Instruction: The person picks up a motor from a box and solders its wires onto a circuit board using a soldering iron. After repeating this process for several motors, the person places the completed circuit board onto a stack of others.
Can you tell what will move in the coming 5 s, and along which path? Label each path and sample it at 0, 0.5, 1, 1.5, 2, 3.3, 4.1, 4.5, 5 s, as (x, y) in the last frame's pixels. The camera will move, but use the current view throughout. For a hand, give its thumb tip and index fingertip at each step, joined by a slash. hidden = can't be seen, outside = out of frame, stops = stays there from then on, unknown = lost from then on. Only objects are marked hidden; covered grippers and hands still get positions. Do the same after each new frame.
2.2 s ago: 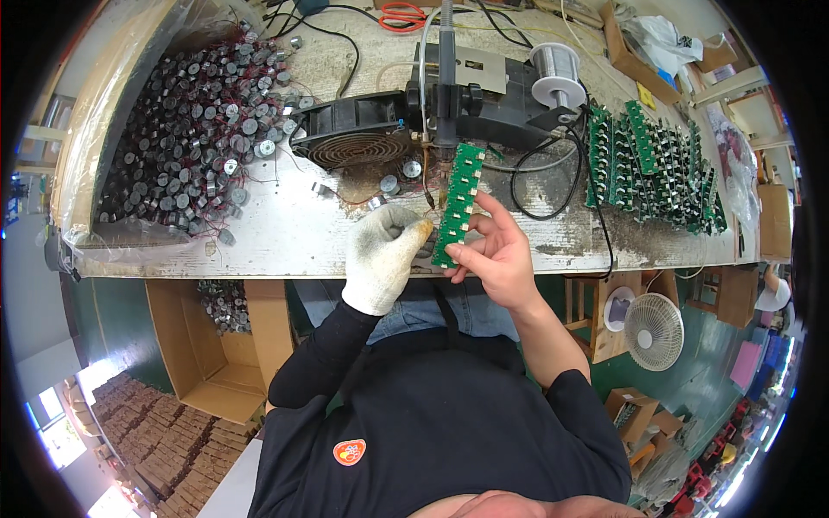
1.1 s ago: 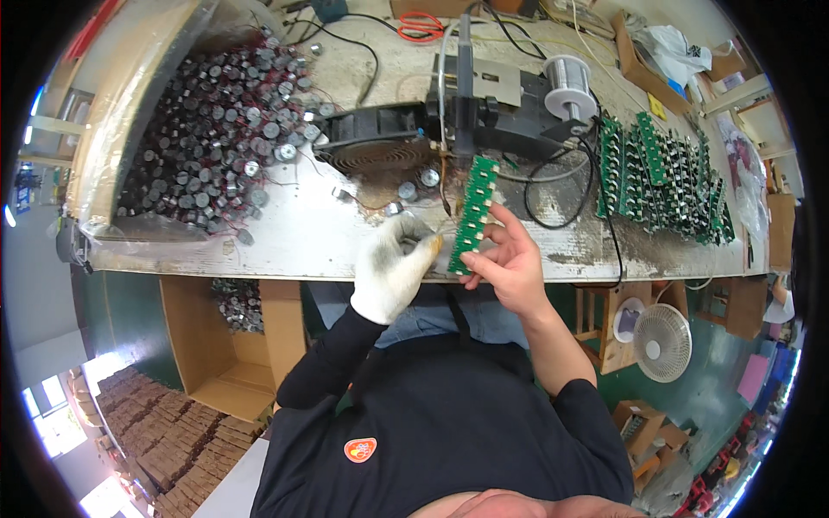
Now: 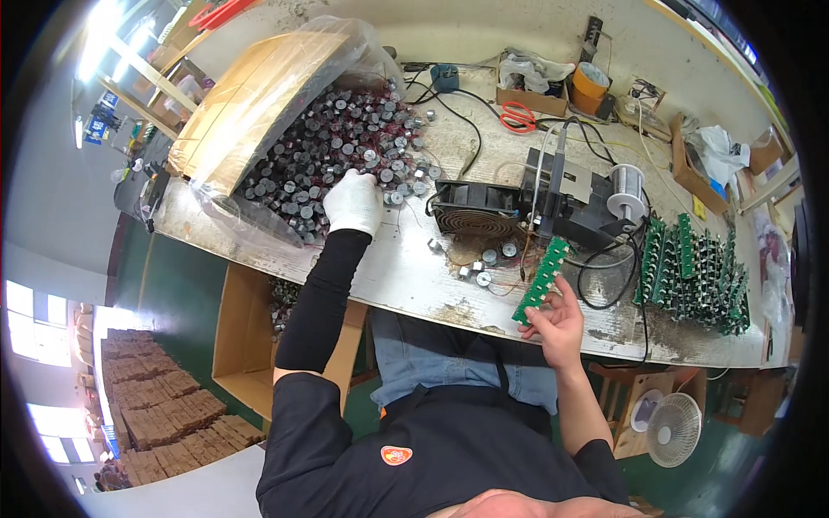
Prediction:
small silver motor with wires: hidden (393, 242) (378, 227) (394, 230) (409, 254) (483, 265) (494, 275) stops
small silver motor with wires: hidden (404, 252) (380, 251) stops
left hand: (377, 189)/(371, 188) (380, 239)/(379, 237) (365, 220)/(368, 225) (366, 233)/(366, 222) (403, 250)/(399, 239) (506, 297)/(505, 299) (505, 299)/(505, 302) (505, 295)/(506, 298) (505, 291)/(506, 297)

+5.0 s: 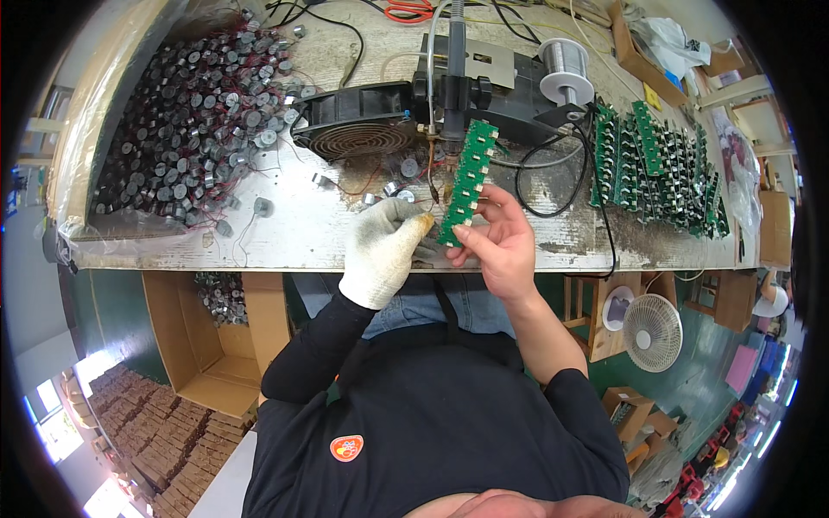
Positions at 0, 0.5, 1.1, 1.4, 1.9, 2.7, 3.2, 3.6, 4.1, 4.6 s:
green circuit board strip: (468, 183) (468, 183) (468, 188) (474, 184) (478, 176) (476, 178) (475, 178) (472, 175) (478, 167) (478, 162)
small silver motor with wires: (263, 206) (263, 206) (263, 206) (263, 206) (263, 206) (285, 200) (335, 213) (379, 226) hidden hidden
left hand: (422, 217)/(426, 223) (422, 218)/(427, 223) (423, 220)/(425, 225) (405, 227)/(403, 224) (265, 233)/(250, 224) (249, 194)/(253, 182) (358, 218)/(356, 206) (426, 231)/(430, 231) (421, 214)/(431, 214) (418, 209)/(429, 209)
right hand: (463, 230)/(473, 187) (463, 232)/(474, 189) (462, 236)/(473, 193) (468, 231)/(480, 190) (475, 219)/(485, 181) (473, 221)/(483, 184) (470, 224)/(480, 186) (468, 222)/(477, 181) (469, 215)/(482, 172) (470, 210)/(481, 168)

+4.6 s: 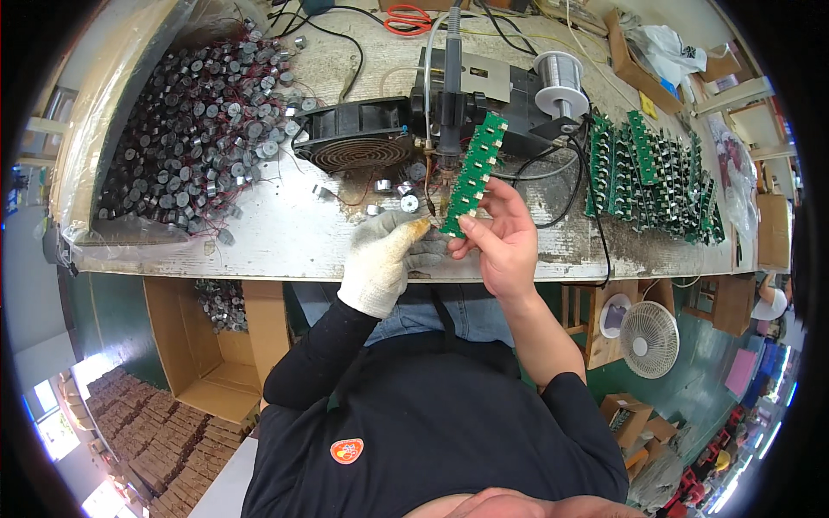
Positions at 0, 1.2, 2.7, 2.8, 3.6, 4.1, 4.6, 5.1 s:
green circuit board strip: (474, 175) (472, 178) (542, 228) (542, 221) (527, 184) (548, 191) (550, 187) (559, 181)
left hand: (415, 220)/(426, 220) (426, 227)/(425, 234) (566, 249)/(560, 218) (566, 244)/(562, 217) (558, 201)/(561, 193) (566, 207)/(561, 175) (574, 203)/(573, 187) (576, 198)/(568, 182)
right hand: (466, 221)/(477, 180) (464, 225)/(475, 185) (594, 226)/(584, 231) (594, 220)/(584, 224) (576, 190)/(571, 194) (587, 186)/(580, 183) (586, 182)/(575, 177) (595, 184)/(586, 172)

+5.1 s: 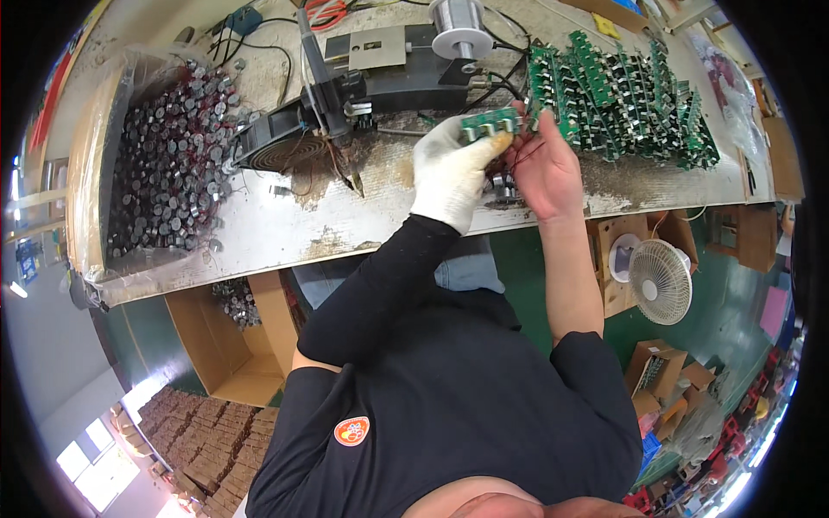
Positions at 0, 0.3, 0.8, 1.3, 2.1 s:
green circuit board strip: (491, 124) (507, 131) (510, 135) (517, 131) (251, 304)
left hand: (505, 137)/(499, 123) (510, 146)/(504, 130) (513, 152)/(509, 134) (513, 148)/(513, 128) (265, 310)/(267, 300)
right hand: (537, 118)/(525, 107) (535, 129)/(531, 113) (532, 125)/(529, 112) (546, 129)/(527, 113) (422, 273)/(413, 271)

